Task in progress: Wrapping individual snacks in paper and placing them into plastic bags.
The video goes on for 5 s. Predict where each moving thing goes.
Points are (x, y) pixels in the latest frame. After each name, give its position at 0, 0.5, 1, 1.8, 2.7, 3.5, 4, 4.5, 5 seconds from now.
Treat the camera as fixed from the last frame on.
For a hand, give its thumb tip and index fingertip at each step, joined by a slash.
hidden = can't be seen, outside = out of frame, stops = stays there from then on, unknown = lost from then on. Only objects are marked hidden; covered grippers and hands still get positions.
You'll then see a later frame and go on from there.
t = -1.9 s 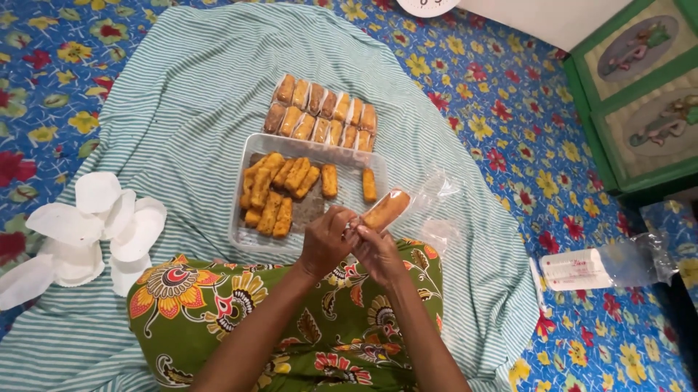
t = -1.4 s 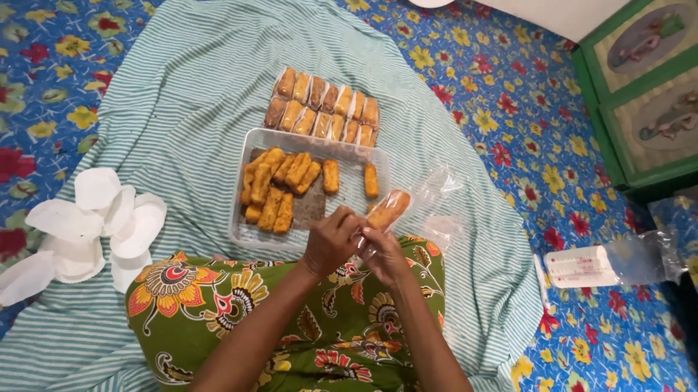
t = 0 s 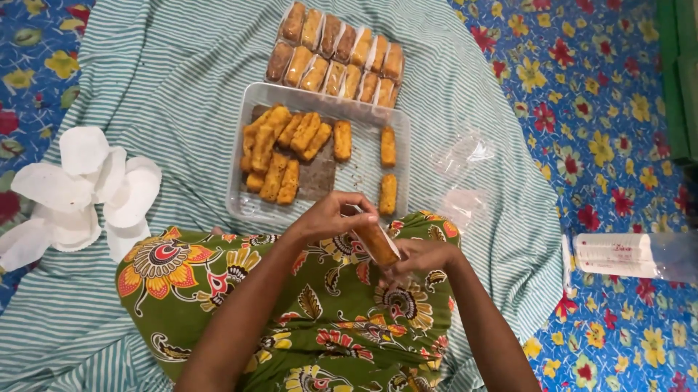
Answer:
fried snack in paper liner and clear plastic bag: (376, 241) (375, 226) (373, 229) (371, 232) (370, 221) (374, 214) (371, 217) (375, 242) (379, 254)
left hand: (373, 217)/(375, 213) (364, 203)/(363, 206) (362, 204)/(355, 208) (355, 209)/(346, 209) (351, 195)/(354, 199) (369, 234)/(377, 195) (368, 231)/(366, 212) (369, 251)/(372, 230) (374, 253)/(383, 230)
right hand: (386, 275)/(375, 269) (390, 248)/(386, 215) (397, 238)/(404, 242) (397, 237)/(406, 246) (397, 225)/(390, 216) (401, 222)/(394, 214) (407, 229)/(397, 227) (412, 231)/(400, 215) (364, 257)/(369, 218)

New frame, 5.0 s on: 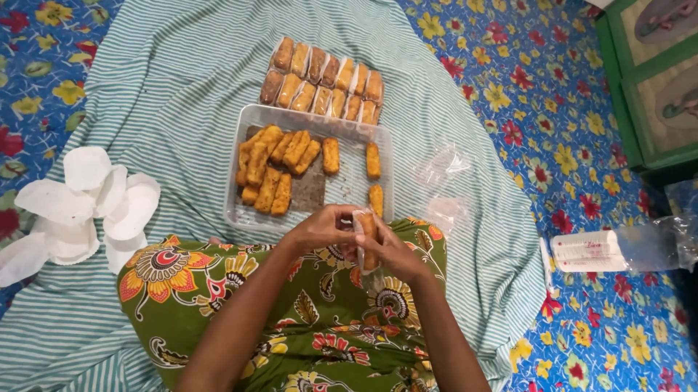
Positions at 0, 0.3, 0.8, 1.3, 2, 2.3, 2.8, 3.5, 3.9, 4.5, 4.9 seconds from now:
fried snack in paper liner and clear plastic bag: (366, 241) (365, 241) (359, 230) (364, 219) (366, 220) (407, 189) (410, 186) (405, 185) (403, 185) (407, 192) (419, 201)
left hand: (362, 239)/(368, 219) (359, 233)/(363, 215) (355, 218)/(356, 206) (344, 191)/(345, 185) (341, 187)/(343, 183) (355, 206)/(356, 198) (364, 211)/(364, 205) (363, 211)/(364, 207) (364, 211)/(360, 196) (365, 221)/(362, 213) (371, 228)/(370, 207)
right hand: (352, 242)/(355, 210) (350, 249)/(352, 213) (352, 251)/(350, 227) (358, 238)/(356, 219) (355, 243)/(356, 221) (402, 201)/(397, 188) (401, 206)/(407, 185) (407, 192)/(398, 179) (401, 191)/(391, 176) (399, 200)/(401, 190) (412, 206)/(412, 192)

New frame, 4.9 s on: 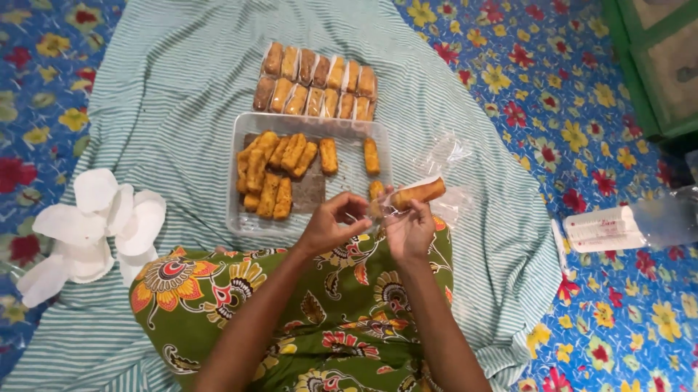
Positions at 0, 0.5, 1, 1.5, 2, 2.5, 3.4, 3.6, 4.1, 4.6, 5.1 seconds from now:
fried snack in paper liner and clear plastic bag: (417, 194) (429, 211) (442, 223) (442, 221) (429, 229) (403, 206) (359, 168) (353, 172) (350, 176) (344, 180) (344, 183)
left hand: (370, 225)/(367, 204) (383, 238)/(378, 217) (393, 262)/(390, 255) (391, 270)/(385, 255) (383, 280)/(366, 253) (342, 251)/(337, 236) (345, 210)/(330, 182) (338, 206)/(333, 185) (329, 202)/(328, 193) (325, 207)/(331, 205) (319, 214)/(325, 215)
right hand: (411, 200)/(410, 185) (417, 217)/(425, 214) (430, 228)/(434, 218) (434, 224)/(427, 206) (425, 238)/(432, 218) (399, 225)/(407, 205) (338, 205)/(356, 176) (331, 206)/(349, 178) (328, 207)/(348, 182) stops

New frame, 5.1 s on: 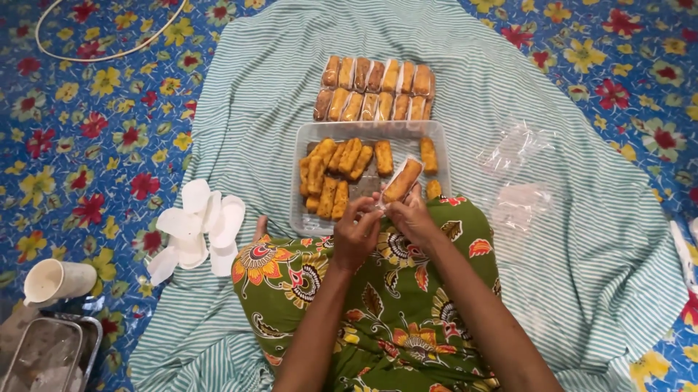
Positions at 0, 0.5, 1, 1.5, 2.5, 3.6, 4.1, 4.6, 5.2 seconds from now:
left hand: (376, 212)/(381, 212) (379, 212)/(375, 201) (375, 212)/(371, 211) (381, 210)/(379, 197) (380, 215)/(383, 215) (385, 210)/(380, 207) (388, 222)/(377, 213) (377, 208)/(377, 210) (375, 210)/(375, 218)
right hand: (387, 208)/(406, 183) (388, 208)/(406, 184) (392, 206)/(412, 182) (385, 210)/(404, 184) (381, 203)/(400, 186) (382, 195)/(400, 179) (387, 194)/(404, 180) (378, 204)/(393, 178) (376, 208)/(390, 182)

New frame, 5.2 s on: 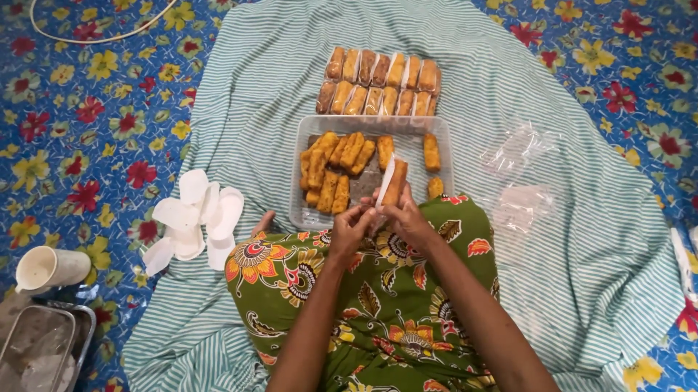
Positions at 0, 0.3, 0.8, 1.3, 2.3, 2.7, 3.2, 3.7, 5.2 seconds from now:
fried snack in paper liner and clear plastic bag: (393, 183) (396, 182) (395, 179) (395, 181) (390, 185) (388, 184) (385, 182) (380, 188) (369, 194)
left hand: (376, 210)/(377, 219) (379, 213)/(378, 218) (385, 210)/(381, 208) (385, 214)/(379, 209) (382, 213)/(377, 215) (377, 205)/(372, 212) (373, 201)/(365, 211) (369, 199)/(362, 211) (352, 193)/(350, 189)
right hand: (378, 209)/(393, 182) (380, 206)/(395, 182) (382, 200)/(397, 180) (401, 187)/(397, 180) (393, 187)/(389, 177) (388, 191)/(385, 175) (384, 187)/(380, 176) (379, 190)/(374, 180) (370, 210)/(377, 180)

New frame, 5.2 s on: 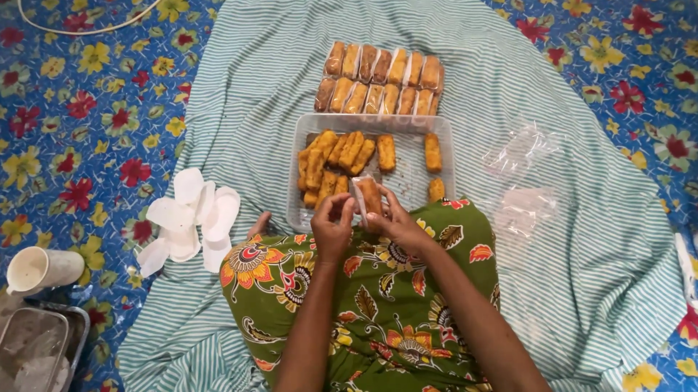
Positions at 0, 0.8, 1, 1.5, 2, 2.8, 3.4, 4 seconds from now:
fried snack in paper liner and clear plastic bag: (369, 200) (366, 201) (368, 194) (367, 199) (366, 203) (360, 212) (358, 213) (360, 207)
left hand: (351, 199)/(349, 195) (341, 191)/(337, 177) (342, 196)/(340, 178) (343, 195)/(345, 189) (343, 196)/(345, 188) (342, 197)/(345, 190) (325, 184)/(329, 186) (346, 190)/(337, 173)
right hand: (369, 216)/(377, 185) (367, 233)/(365, 190) (374, 225)/(365, 178) (371, 232)/(366, 180) (372, 231)/(366, 182) (374, 237)/(357, 189) (374, 236)/(356, 189) (370, 234)/(358, 183)

